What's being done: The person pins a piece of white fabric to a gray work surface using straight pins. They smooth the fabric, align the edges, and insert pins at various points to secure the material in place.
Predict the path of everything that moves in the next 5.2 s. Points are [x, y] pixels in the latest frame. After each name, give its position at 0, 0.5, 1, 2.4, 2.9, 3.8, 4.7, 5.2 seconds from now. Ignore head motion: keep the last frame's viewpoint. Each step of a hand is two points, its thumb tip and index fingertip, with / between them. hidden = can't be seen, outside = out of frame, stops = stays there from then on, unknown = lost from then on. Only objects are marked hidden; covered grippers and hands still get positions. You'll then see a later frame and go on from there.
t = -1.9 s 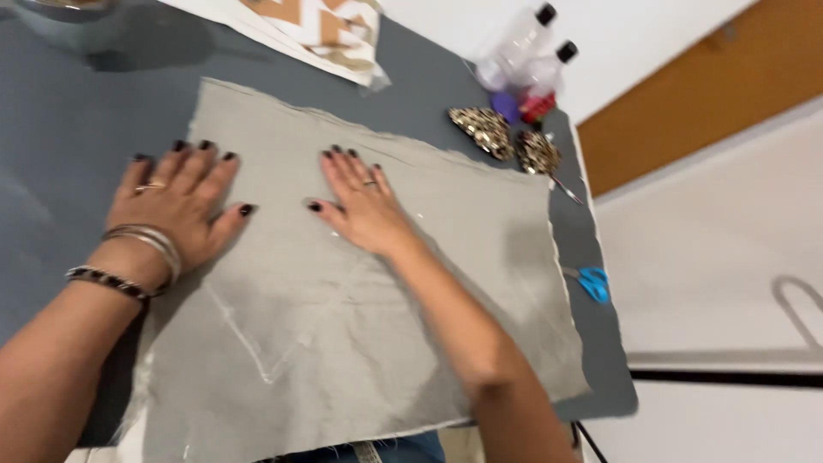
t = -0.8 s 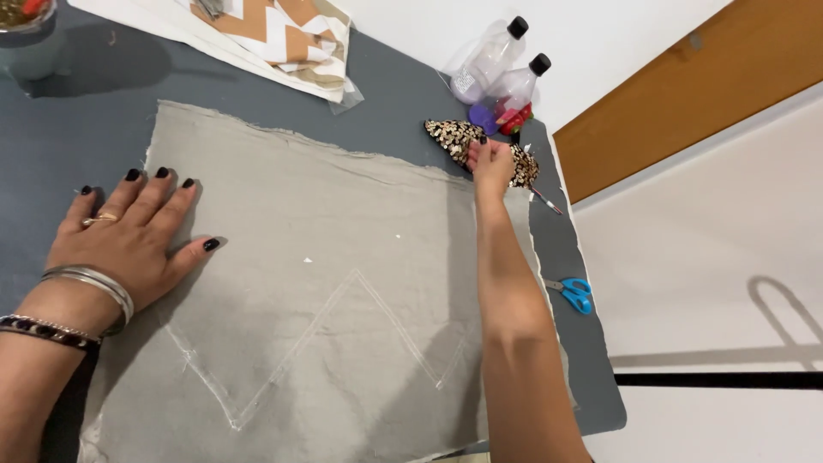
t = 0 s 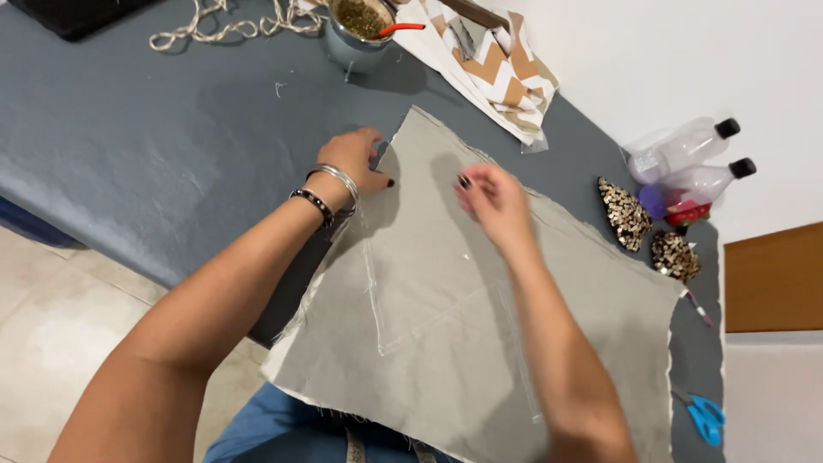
gray and white layered fabric: [469, 309] [499, 327] [504, 322] [480, 303] [479, 307] [472, 302] [486, 304] [486, 300]
straight pin: hidden [436, 161] [433, 161] [412, 166] [412, 165] [407, 170] stops
left hand: [384, 182]/[378, 141] [417, 175]/[392, 152] [406, 174]/[396, 162] [397, 168]/[399, 167] [392, 169]/[389, 163] [328, 304]/[325, 275] [301, 324]/[304, 296] [298, 358]/[294, 348]
right hand: [465, 185]/[462, 179] [441, 163]/[443, 156] [437, 168]/[437, 159] [413, 173]/[419, 167] [415, 171]/[428, 160] [399, 303]/[383, 291] [336, 361]/[327, 330] [358, 337]/[345, 317]

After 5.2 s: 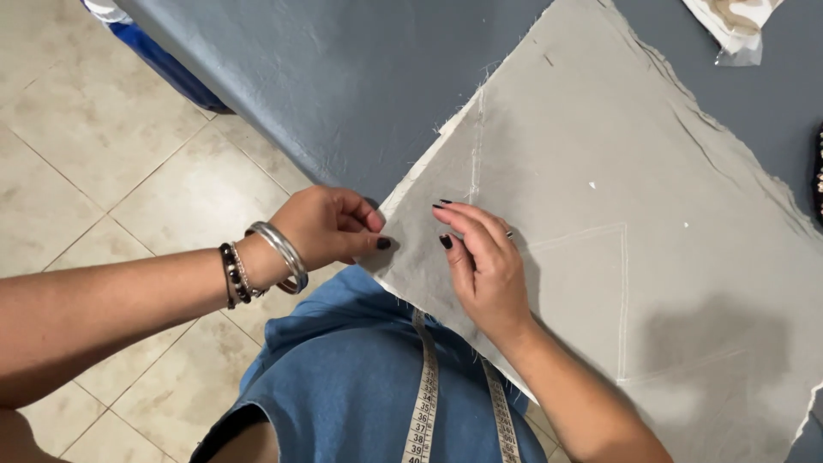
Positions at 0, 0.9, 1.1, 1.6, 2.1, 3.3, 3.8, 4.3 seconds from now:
gray and white layered fabric: [598, 238] [599, 238] [597, 238] [612, 242] [614, 233] [575, 228] stops
left hand: [381, 242]/[379, 232] [382, 237]/[371, 226] [393, 235]/[371, 202] [412, 226]/[406, 219] [409, 214]/[416, 203] unknown
right hand: [446, 235]/[437, 211] [401, 287]/[419, 207] [393, 291]/[413, 204] [389, 288]/[418, 205] [393, 280]/[427, 199] outside outside outside

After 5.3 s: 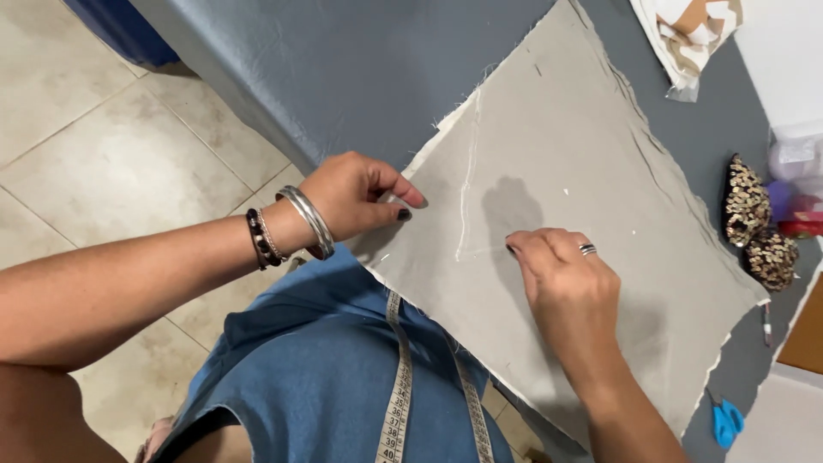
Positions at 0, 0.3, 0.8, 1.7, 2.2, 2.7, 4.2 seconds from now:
gray and white layered fabric: [566, 238] [560, 240] [561, 241] [562, 241] [561, 237] [564, 234] [594, 242]
straight pin: [507, 246] [512, 243] [457, 235] [417, 219] [424, 222] [415, 216] hidden
left hand: [406, 214]/[418, 201] [404, 217]/[420, 202] [404, 216]/[420, 202] [411, 227]/[429, 205] [403, 211]/[406, 179] [384, 203]/[377, 169] [492, 158]/[493, 153]
right hand: [522, 244]/[515, 246] [526, 250]/[526, 245] [471, 243]/[462, 235] [427, 223]/[425, 222] [429, 221]/[431, 216] [422, 230]/[438, 200] [529, 293]/[535, 250]

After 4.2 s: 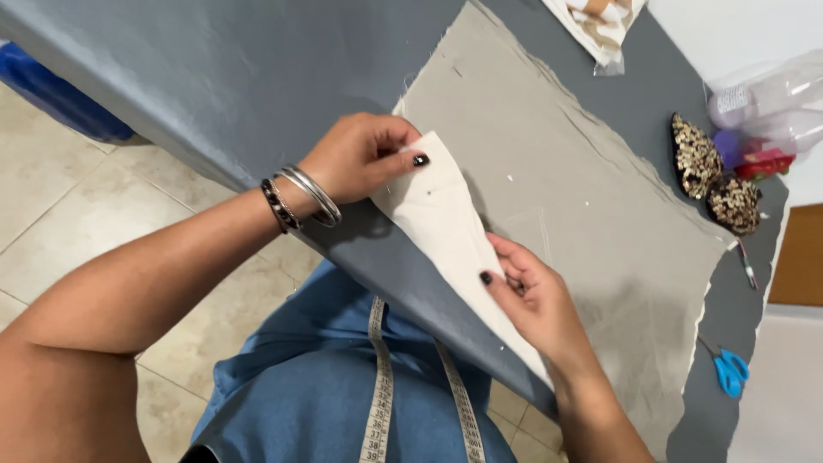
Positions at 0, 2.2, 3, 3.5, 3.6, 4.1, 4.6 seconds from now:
gray and white layered fabric: [547, 219] [519, 225] [519, 225] [519, 225] [519, 225] [520, 209] [518, 207]
left hand: [419, 159]/[420, 155] [361, 221]/[375, 218] [404, 222]/[421, 175] [558, 152]/[566, 110] [564, 140]/[567, 97] [562, 123]/[563, 86] [530, 84]/[522, 42]
right hand: [487, 279]/[487, 236] [688, 436]/[709, 400] [657, 374]/[697, 348] [596, 139]/[594, 117] [603, 129]/[598, 112] [612, 120]/[614, 116] [631, 160]/[646, 144]

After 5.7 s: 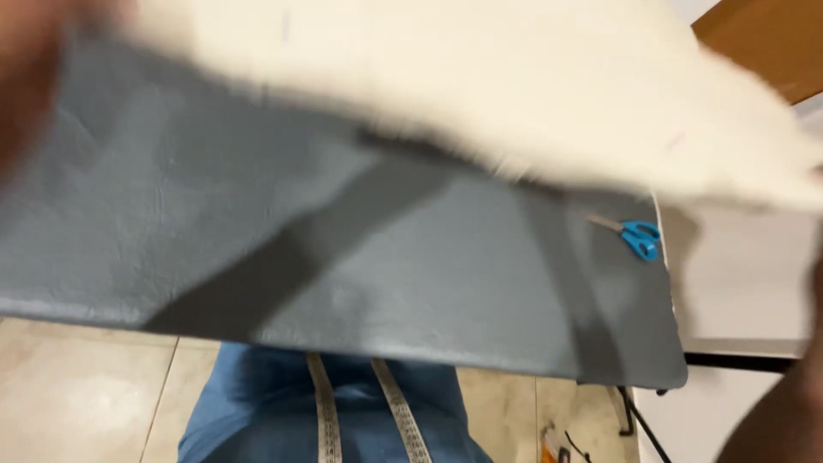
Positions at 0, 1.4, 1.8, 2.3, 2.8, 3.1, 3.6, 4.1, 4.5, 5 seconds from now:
gray and white layered fabric: [476, 77] [351, 230] [351, 230] [357, 230] [359, 232] [362, 234] [358, 229] [353, 227] [348, 229] [340, 223]
left hand: [163, 45]/[169, 56] [272, 324]/[283, 322] [291, 321]/[299, 322] [292, 335]/[300, 332] [304, 326]/[313, 322] [310, 336]/[308, 337] [268, 336]/[265, 342] [290, 315]/[291, 318] [255, 329]/[263, 330] [217, 335]/[227, 333]
right hand: [796, 237]/[776, 205] [342, 320]/[330, 312] [350, 314]/[338, 312] [348, 326]/[334, 320] [356, 320]/[350, 302] [347, 318]/[333, 318] [326, 343]/[323, 327] [331, 324]/[328, 323] [291, 347]/[292, 320] [285, 326]/[283, 323]

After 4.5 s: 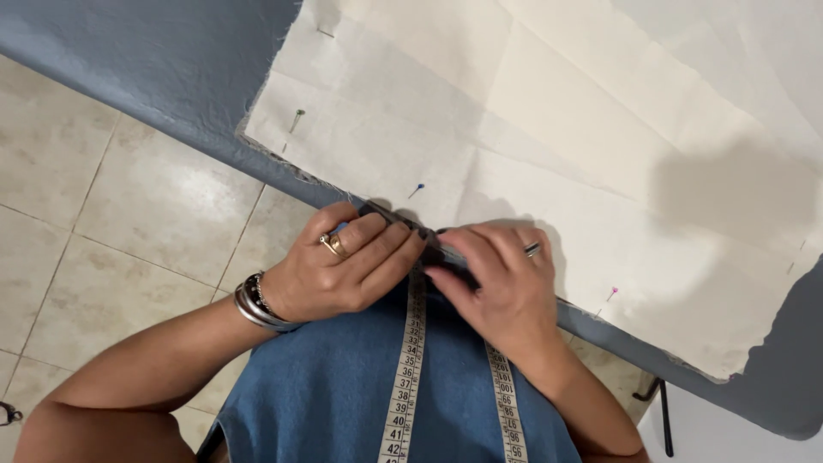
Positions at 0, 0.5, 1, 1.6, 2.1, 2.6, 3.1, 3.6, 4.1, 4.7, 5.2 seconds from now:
gray and white layered fabric: [553, 141] [554, 131] [555, 124] [557, 130] [562, 123] [561, 146] [569, 151] [583, 141] [600, 144] [603, 148] [604, 152]
left hand: [414, 244]/[415, 242] [373, 238]/[379, 233] [378, 187]/[371, 192] [339, 213]/[336, 215] [328, 203]/[341, 195] unknown
right hand: [429, 260]/[443, 235] [432, 237]/[430, 233] [442, 232]/[441, 234] [424, 247]/[427, 243] [441, 330]/[445, 319] [608, 394]/[610, 382] [666, 372]/[683, 370] [673, 349]/[683, 345] [635, 346]/[658, 355] [634, 356]/[644, 361] [668, 362]/[679, 377]

